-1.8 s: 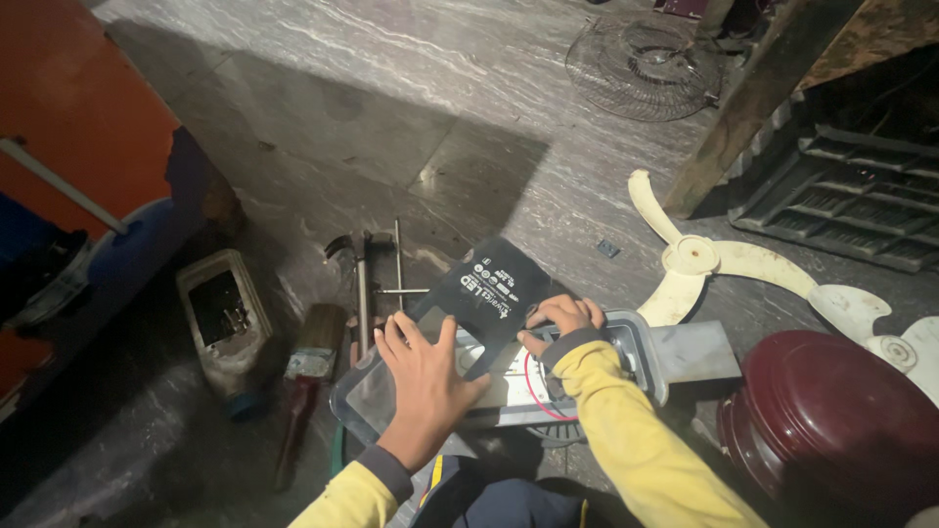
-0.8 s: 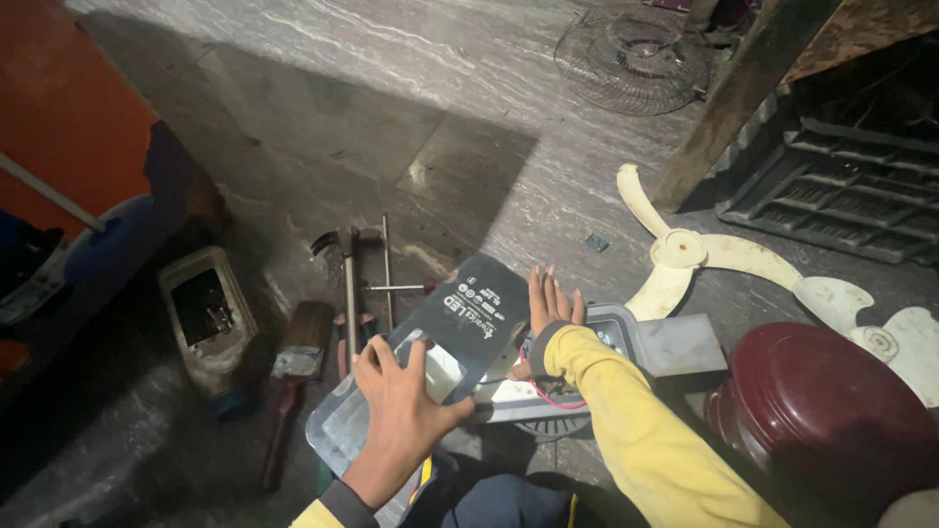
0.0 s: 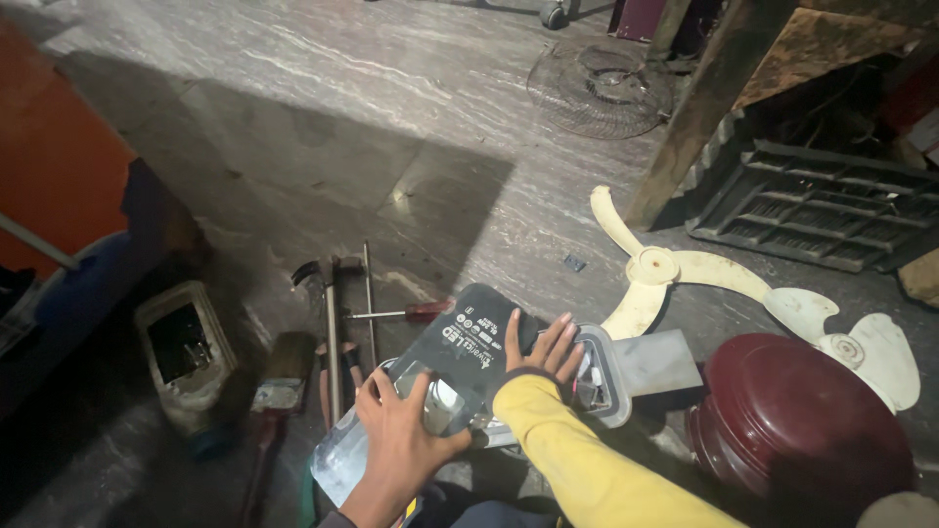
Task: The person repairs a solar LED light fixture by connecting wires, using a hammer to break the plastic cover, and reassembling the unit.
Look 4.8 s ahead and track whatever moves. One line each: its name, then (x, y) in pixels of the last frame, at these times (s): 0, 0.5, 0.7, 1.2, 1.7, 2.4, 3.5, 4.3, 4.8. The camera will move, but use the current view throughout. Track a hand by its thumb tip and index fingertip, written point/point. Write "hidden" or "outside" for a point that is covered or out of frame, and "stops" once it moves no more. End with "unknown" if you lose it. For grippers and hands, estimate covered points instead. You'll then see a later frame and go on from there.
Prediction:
black-printed glass LED cover: (425, 396) (430, 391) (431, 392) (431, 390) (431, 389) (455, 374) (479, 364) (424, 339) (412, 294)
left hand: (467, 437)/(433, 370) (467, 431)/(436, 359) (470, 431)/(439, 358) (470, 430)/(442, 359) (470, 429)/(439, 358) (491, 424)/(452, 358) (500, 423)/(474, 359) (417, 410)/(397, 323) (432, 335)/(411, 269)
right hand: (518, 361)/(519, 307) (548, 431)/(547, 331) (573, 417)/(550, 338) (583, 402)/(572, 373) (580, 399)/(600, 385) (579, 410)/(592, 401) (586, 404)/(609, 311) (593, 410)/(615, 324) (587, 403)/(611, 321)

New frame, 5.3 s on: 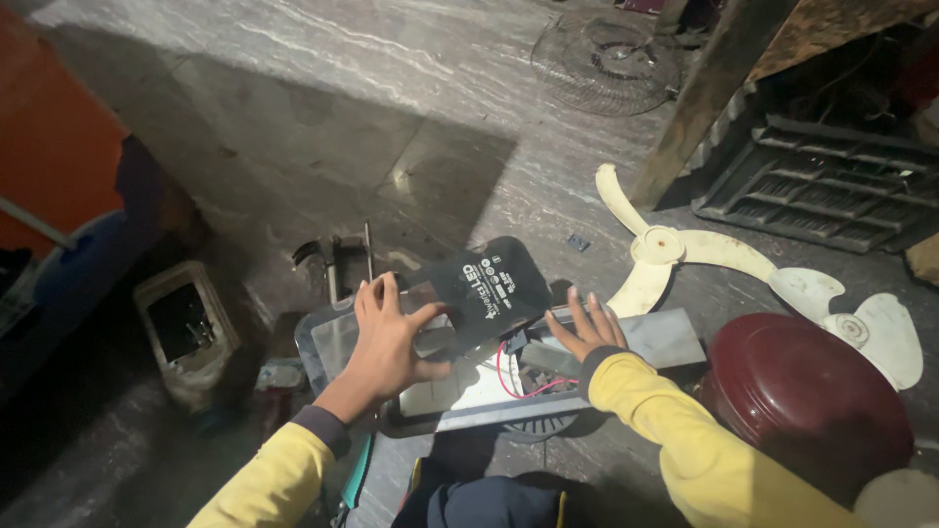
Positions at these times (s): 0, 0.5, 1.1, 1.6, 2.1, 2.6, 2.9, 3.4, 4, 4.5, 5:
black-printed glass LED cover: (427, 317) (469, 352) (482, 376) (477, 319) (494, 322) (509, 354) (503, 374) stops
left hand: (442, 370)/(442, 304) (463, 413)/(475, 344) (453, 439)/(480, 358) (441, 366)/(463, 291) (464, 343)/(489, 309) (476, 407)/(498, 343) (490, 435)/(507, 356) (501, 450)/(520, 372) (496, 449)/(506, 367) (495, 451)/(510, 368) (504, 448)/(521, 368)
right hand: (585, 363)/(545, 314) (595, 384)/(620, 299) (618, 370)/(614, 303) (602, 379)/(614, 304) (592, 385)/(620, 315) (625, 363)/(627, 298) (644, 363)/(622, 300) (634, 376)/(623, 302) (636, 372)/(625, 303) (622, 362)/(625, 308) (637, 358)/(628, 311)

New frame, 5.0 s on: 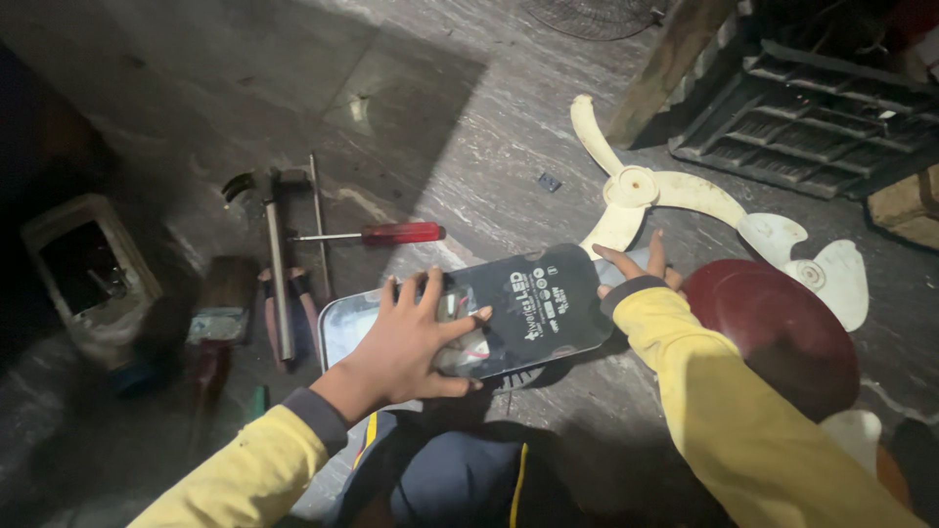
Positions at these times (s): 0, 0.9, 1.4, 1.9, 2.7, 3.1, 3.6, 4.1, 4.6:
black-printed glass LED cover: (468, 321) (468, 321) (472, 322) (386, 192) (362, 278) (346, 277) stops
left hand: (469, 392)/(487, 313) (464, 388)/(486, 299) (454, 291)/(445, 270) (362, 189)/(341, 166) (344, 247)/(339, 227) (444, 290)/(439, 257) (468, 319)/(479, 276) (468, 314)/(473, 276) (467, 308)/(463, 280)
right hand: (602, 300)/(596, 253) (604, 292)/(603, 252) (601, 280)/(598, 247) (599, 284)/(597, 253) (551, 292)/(536, 255) (546, 285)/(545, 252) (531, 284)/(541, 245) (502, 309)/(518, 247) (504, 333)/(519, 297)

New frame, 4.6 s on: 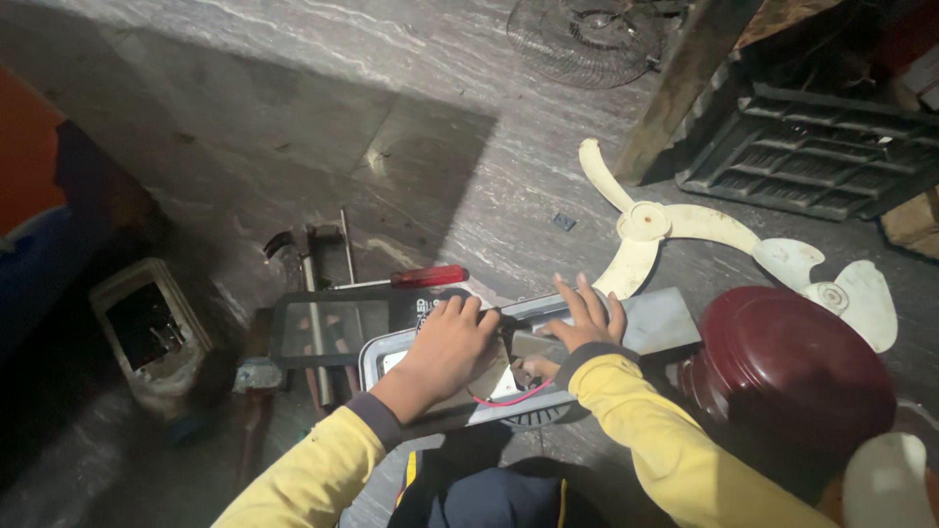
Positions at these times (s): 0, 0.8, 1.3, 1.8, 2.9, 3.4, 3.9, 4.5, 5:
LED driver with red and black wires: (524, 358) (518, 356) (517, 356) (516, 356) (522, 358) (500, 350) (502, 340) (505, 337) (503, 332)
left hand: (493, 348)/(489, 320) (483, 361)/(488, 319) (490, 363)/(489, 326) (482, 363)/(480, 329) (495, 364)/(510, 333) (464, 353)/(471, 330) (473, 348)/(493, 322) (489, 337)/(501, 311) (485, 329)/(492, 315)
right hand: (531, 371)/(543, 335) (533, 371)/(543, 338) (530, 371)/(542, 338) (530, 375)/(544, 342) (536, 377)/(548, 351) (511, 369)/(512, 329) (509, 364)/(509, 322) (504, 355)/(515, 319) (497, 343)/(506, 304)

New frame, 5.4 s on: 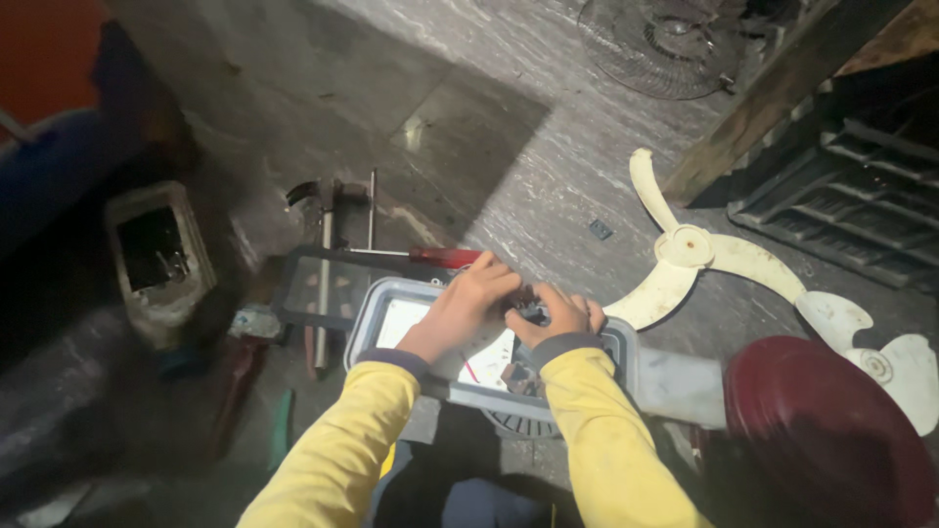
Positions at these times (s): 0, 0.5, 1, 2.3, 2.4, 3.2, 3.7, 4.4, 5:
LED driver with red and black wires: (525, 311) (522, 300) (525, 329) (523, 314) (526, 316) (530, 323) (532, 326) (527, 322) (541, 324)
left hand: (506, 313)/(510, 295) (505, 298)/(512, 286) (499, 319)/(508, 266) (517, 356)/(525, 307) (515, 353)/(524, 312) (524, 359)/(523, 334) (536, 317)/(516, 310) (517, 325)/(513, 312) (533, 341)/(538, 312)
right hand: (508, 320)/(525, 294) (520, 310)/(533, 284) (544, 354)/(546, 302) (542, 362)/(545, 331) (541, 362)/(544, 331) (538, 365)/(543, 332) (522, 345)/(539, 310) (531, 337)/(538, 308) (542, 345)/(551, 310)

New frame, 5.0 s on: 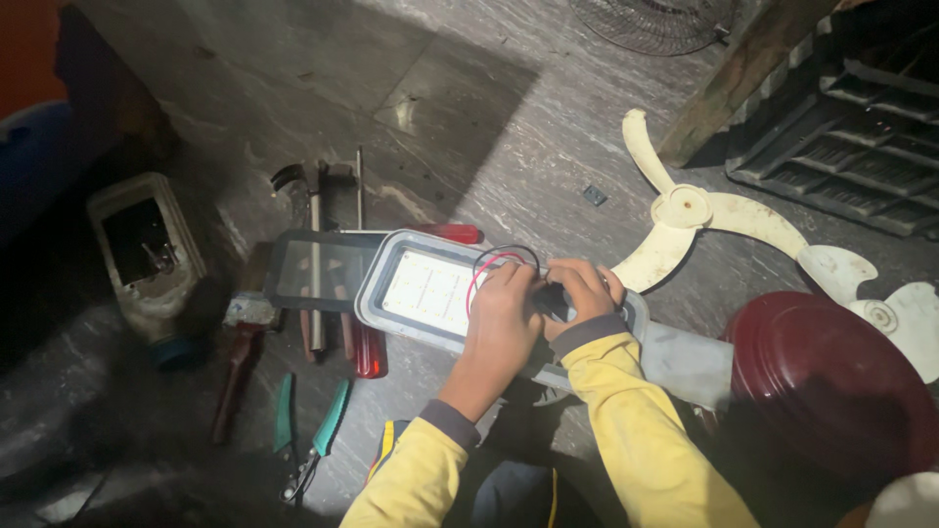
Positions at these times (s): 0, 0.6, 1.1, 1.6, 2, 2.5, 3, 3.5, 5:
left hand: (532, 311)/(536, 281) (518, 301)/(519, 278) (523, 269)/(497, 259) (525, 284)/(517, 271) (521, 273)/(512, 271) (538, 281)/(505, 274) (528, 284)/(513, 283) (531, 280)/(515, 283) (509, 289)/(510, 278)
right hand: (543, 315)/(550, 279) (531, 313)/(541, 276) (532, 309)/(539, 270) (541, 319)/(536, 280) (530, 311)/(535, 285) (536, 317)/(537, 284) (536, 308)/(539, 289) (541, 301)/(538, 285) (524, 310)/(539, 290)

